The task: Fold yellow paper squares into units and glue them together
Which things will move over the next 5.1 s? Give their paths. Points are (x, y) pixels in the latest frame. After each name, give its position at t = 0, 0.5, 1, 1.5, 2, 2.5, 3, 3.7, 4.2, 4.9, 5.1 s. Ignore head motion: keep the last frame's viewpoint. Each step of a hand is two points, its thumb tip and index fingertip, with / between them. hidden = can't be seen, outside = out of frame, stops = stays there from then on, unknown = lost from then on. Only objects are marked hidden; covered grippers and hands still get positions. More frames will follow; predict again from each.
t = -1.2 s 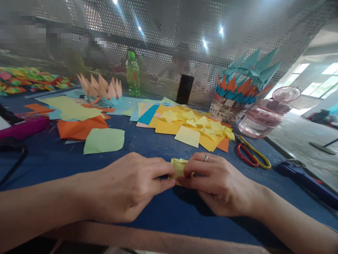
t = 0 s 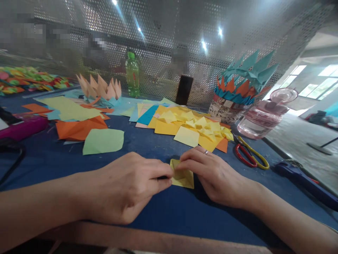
folded yellow paper unit: (182, 174) (182, 167) (182, 167) (182, 167) (181, 166) (182, 166) (182, 165) (183, 167) (185, 167) (184, 166) (181, 164)
left hand: (154, 185)/(171, 189) (153, 181)/(180, 177) (156, 180)/(177, 178) (156, 182)/(177, 177) (157, 180)/(176, 176) (157, 179)/(179, 175) (168, 191)/(177, 179) (169, 188)/(176, 177) (169, 187)/(175, 177) (168, 171)/(176, 167) (169, 163)/(177, 150)
right hand: (199, 171)/(177, 172) (190, 170)/(185, 173) (189, 170)/(185, 173) (193, 172)/(190, 179) (191, 173)/(186, 182) (192, 173)/(187, 184) (196, 177)/(187, 183) (197, 179)/(193, 185) (200, 171)/(192, 178) (191, 160)/(195, 160) (189, 157)/(194, 160)

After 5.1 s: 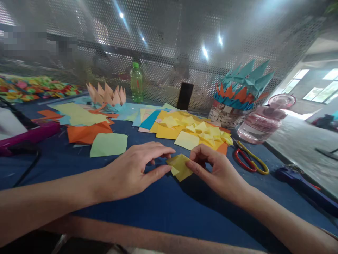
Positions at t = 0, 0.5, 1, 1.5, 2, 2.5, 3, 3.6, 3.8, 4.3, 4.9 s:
folded yellow paper unit: (180, 167) (177, 169) (173, 178) (173, 172) stops
left hand: (169, 166)/(176, 154) (165, 164)/(172, 167) (164, 176)/(163, 184) (168, 172)/(159, 179) (165, 167)/(163, 168) (168, 171)/(165, 169) (166, 165)/(168, 171) (171, 173)/(171, 172) (168, 170)/(168, 168) (166, 170)/(165, 170) (169, 170)/(171, 164)
right hand: (187, 161)/(192, 163) (187, 168)/(181, 166) (187, 179)/(181, 183) (178, 174)/(188, 183) (179, 173)/(178, 166) (179, 176)/(182, 174) (177, 176)/(180, 172) (179, 173)/(178, 175) (179, 173)/(178, 173) (180, 175)/(181, 177) (180, 176)/(183, 180)

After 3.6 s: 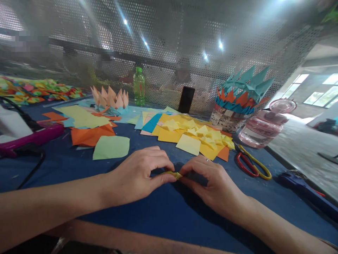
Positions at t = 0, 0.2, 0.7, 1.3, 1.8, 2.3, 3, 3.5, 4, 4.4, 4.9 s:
folded yellow paper unit: (176, 175) (176, 175) (175, 174) (175, 174) (176, 175) (176, 169) (178, 172) (179, 174) (177, 169) (178, 167) (176, 173)
left hand: (174, 176)/(174, 176) (171, 174)/(171, 172) (169, 173)/(168, 174) (172, 173)/(174, 168) (173, 173)/(177, 168) (177, 170)/(171, 175) (174, 174)/(168, 182) (175, 177)/(168, 185) (173, 172)/(160, 179) (168, 167)/(156, 176) (173, 171)/(173, 172)
right hand: (182, 177)/(181, 179) (182, 177)/(181, 177) (183, 179)/(184, 181) (183, 180)/(186, 184) (180, 174)/(180, 179) (185, 169)/(184, 174) (179, 177)/(182, 184) (181, 179)/(187, 188) (186, 173)/(188, 178) (186, 172)/(188, 178) (180, 180)/(183, 184)

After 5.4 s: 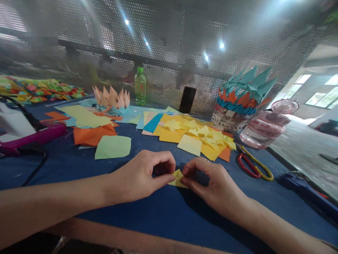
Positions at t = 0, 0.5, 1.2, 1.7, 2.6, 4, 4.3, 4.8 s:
left hand: (173, 176)/(172, 176) (174, 171)/(177, 168) (169, 171)/(172, 178) (168, 173)/(169, 182) (159, 176)/(167, 184) (166, 184)/(168, 187) (166, 185)/(169, 187) (163, 184)/(167, 187)
right hand: (186, 179)/(185, 178) (186, 177)/(183, 178) (184, 175)/(180, 177) (185, 174)/(181, 183) (192, 177)/(184, 188) (190, 181)/(179, 185) (192, 180)/(186, 189) (182, 171)/(178, 170)

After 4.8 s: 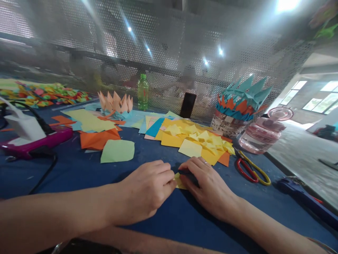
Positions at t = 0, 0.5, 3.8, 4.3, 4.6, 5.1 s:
folded yellow paper unit: (179, 181) (186, 178) hidden hidden hidden hidden
left hand: (167, 187)/(171, 190) (169, 177)/(182, 178) unknown

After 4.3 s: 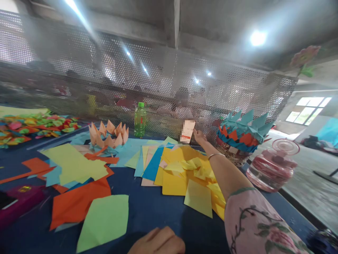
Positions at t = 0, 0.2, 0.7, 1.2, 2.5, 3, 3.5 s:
pale yellow paper square: (199, 198) (199, 198) (199, 198) (198, 197) (180, 222) (179, 217) (179, 215)

